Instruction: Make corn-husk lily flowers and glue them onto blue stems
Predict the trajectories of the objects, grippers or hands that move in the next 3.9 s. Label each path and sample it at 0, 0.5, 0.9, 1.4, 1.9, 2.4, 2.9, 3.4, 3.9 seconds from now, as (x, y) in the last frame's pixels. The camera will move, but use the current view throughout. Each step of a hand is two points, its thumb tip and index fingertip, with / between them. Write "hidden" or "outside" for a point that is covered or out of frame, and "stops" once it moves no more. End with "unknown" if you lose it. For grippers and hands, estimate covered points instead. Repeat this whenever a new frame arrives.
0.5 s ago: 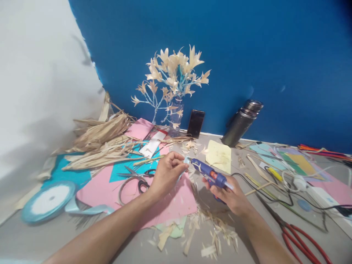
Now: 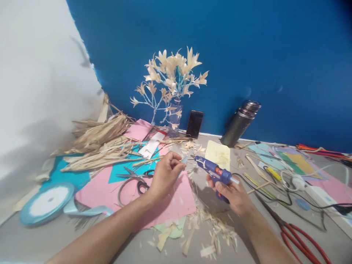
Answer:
blue hot glue gun: (217, 174) (209, 172) (236, 157) (224, 175) (230, 182) stops
short light-blue ribbon strip: (182, 165) (184, 165) (176, 170) (182, 168) (176, 165) (185, 168) (182, 161) (182, 166) (178, 166)
corn-husk lily on a thin stem: (189, 145) (189, 145) (192, 145) (199, 142) (189, 134) (187, 133) (184, 142) (181, 144) (178, 142)
left hand: (185, 164)/(182, 162) (186, 165)/(183, 163) (184, 162)/(178, 159) (189, 161)/(181, 158) (180, 154)/(176, 148) (182, 158)/(185, 159) (181, 157)/(183, 160) (181, 156)/(182, 156) (179, 152)/(179, 153)
right hand: (213, 183)/(205, 181) (206, 183)/(204, 183) (235, 168)/(235, 163) (222, 178)/(219, 179) (167, 188)/(169, 185) (173, 190)/(179, 193) (172, 197)/(178, 206) (170, 202)/(177, 210) (170, 202)/(176, 208)

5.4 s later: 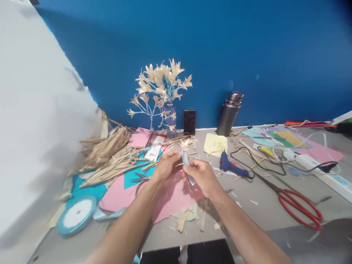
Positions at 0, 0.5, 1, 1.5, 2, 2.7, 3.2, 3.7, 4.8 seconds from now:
blue hot glue gun: (229, 166) (229, 166) (229, 166) (229, 166) (229, 166) (229, 166) (227, 162) (227, 161) (226, 177)
short light-blue ribbon strip: (188, 167) (186, 169) (188, 169) (188, 170) (188, 168) (188, 172) (201, 159) (208, 158) (206, 175)
corn-husk lily on a thin stem: (185, 145) (183, 148) (185, 147) (183, 147) (180, 147) (183, 148) (200, 138) (205, 141) (198, 152)
left hand: (185, 153)/(185, 157) (184, 154)/(181, 158) (187, 155)/(185, 157) (185, 156)/(182, 158) (183, 154)/(181, 159) (186, 154)/(183, 159) (203, 146)/(200, 144) (209, 147)/(205, 145) (204, 163)/(198, 160)
right hand: (182, 166)/(186, 172) (182, 169)/(184, 174) (182, 168)/(187, 174) (181, 170)/(186, 175) (182, 165)/(184, 168) (191, 171)/(191, 174) (232, 169)/(232, 165) (233, 167)/(231, 163) (226, 187)/(218, 180)

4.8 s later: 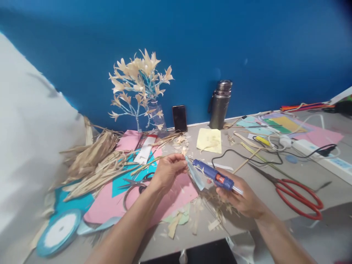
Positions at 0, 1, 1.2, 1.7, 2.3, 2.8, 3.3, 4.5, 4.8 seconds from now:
blue hot glue gun: (215, 176) (212, 175) (212, 174) (226, 155) (228, 158) stops
short light-blue ribbon strip: (195, 175) (193, 175) (194, 175) (194, 174) (192, 169) (191, 170) (189, 169) (189, 167) (188, 170)
corn-husk lily on a thin stem: (184, 150) (182, 151) (183, 151) (182, 151) (184, 154) (184, 156) (185, 156) (184, 156) (183, 160)
left hand: (191, 162)/(185, 160) (189, 162)/(184, 160) (189, 162)/(183, 160) (189, 163)/(183, 160) (192, 166)/(187, 165) (188, 163)/(186, 165) (188, 163)/(187, 164) (187, 166)/(189, 163) (187, 168)/(187, 167)
right hand: (215, 187)/(208, 179) (213, 184)/(208, 181) (213, 183)/(208, 180) (230, 161)/(227, 157) (191, 172)/(195, 176) (190, 174)/(189, 171) (189, 175)/(187, 170) (190, 172)/(188, 171) (187, 174)/(187, 175)

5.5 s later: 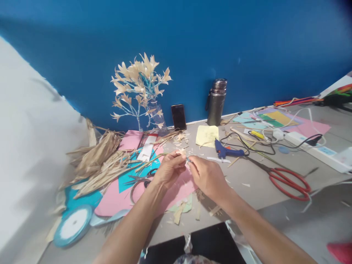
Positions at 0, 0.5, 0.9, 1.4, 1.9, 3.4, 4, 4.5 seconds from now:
short light-blue ribbon strip: (188, 161) (190, 156) (202, 163) (203, 156) (199, 161) (192, 163) (189, 181) (185, 177)
corn-husk lily on a thin stem: (182, 153) (187, 146) (194, 139) (202, 127) (199, 132) (186, 139) (173, 151) (173, 148)
left hand: (189, 157)/(182, 159) (192, 158)/(188, 157) (199, 162)/(198, 161) (208, 171)/(209, 176) (197, 175)/(202, 184) (190, 164)/(190, 172) (179, 159)/(175, 166) (170, 157)/(171, 157)
right hand: (191, 163)/(189, 167) (193, 157)/(188, 160) (197, 150)/(195, 152) (200, 138)/(198, 139) (197, 142)/(196, 146) (192, 153)/(188, 157) (179, 163)/(180, 172) (181, 167)/(177, 172)

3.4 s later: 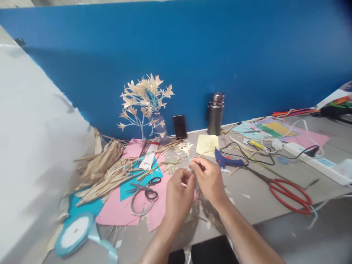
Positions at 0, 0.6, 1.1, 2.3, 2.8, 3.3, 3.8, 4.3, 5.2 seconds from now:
short light-blue ribbon strip: (192, 172) (189, 190) (185, 185) (182, 189) (179, 181) (182, 186) (181, 180) (179, 180) (189, 189)
corn-husk lily on a thin stem: (186, 149) (174, 160) (174, 158) (165, 166) (162, 165) (162, 161) (166, 161) (170, 161) (190, 155)
left hand: (190, 173)/(190, 181) (180, 168)/(176, 174) (171, 166)/(173, 166) (176, 176)/(171, 182) (172, 175)/(170, 183) (171, 174)/(168, 181) (175, 173)/(172, 178) (179, 179)/(175, 178) (195, 173)/(190, 179)
right hand: (192, 162)/(188, 166) (179, 172)/(180, 180) (182, 176)/(177, 181) (182, 183)/(182, 195) (185, 182)/(183, 190) (187, 174)/(182, 185) (178, 183)/(182, 192) (179, 185)/(181, 195) (190, 168)/(192, 174)

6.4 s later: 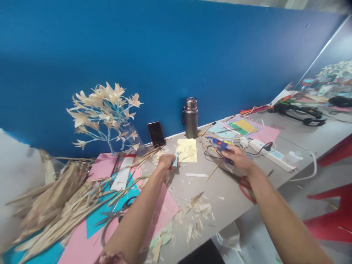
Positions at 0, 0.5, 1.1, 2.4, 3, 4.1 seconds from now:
blue hot glue gun: (222, 147) (207, 169) (202, 171) (204, 170) (201, 166) (200, 176)
short light-blue ribbon strip: (175, 160) (175, 168) (176, 168) (176, 168) (174, 168) (201, 183)
corn-husk lily on a thin stem: (181, 149) (179, 146) (180, 148) (180, 148) (178, 148) (211, 164)
left hand: (178, 152)/(178, 154) (178, 161)/(175, 164) (178, 164)/(176, 166) (180, 163)/(176, 165) (179, 164)/(174, 168) (201, 194)/(202, 191)
right hand: (220, 152)/(214, 149) (205, 179)/(198, 171) (201, 182)/(197, 176) (202, 181)/(200, 182) (201, 171)/(202, 172) (207, 173)/(202, 173)

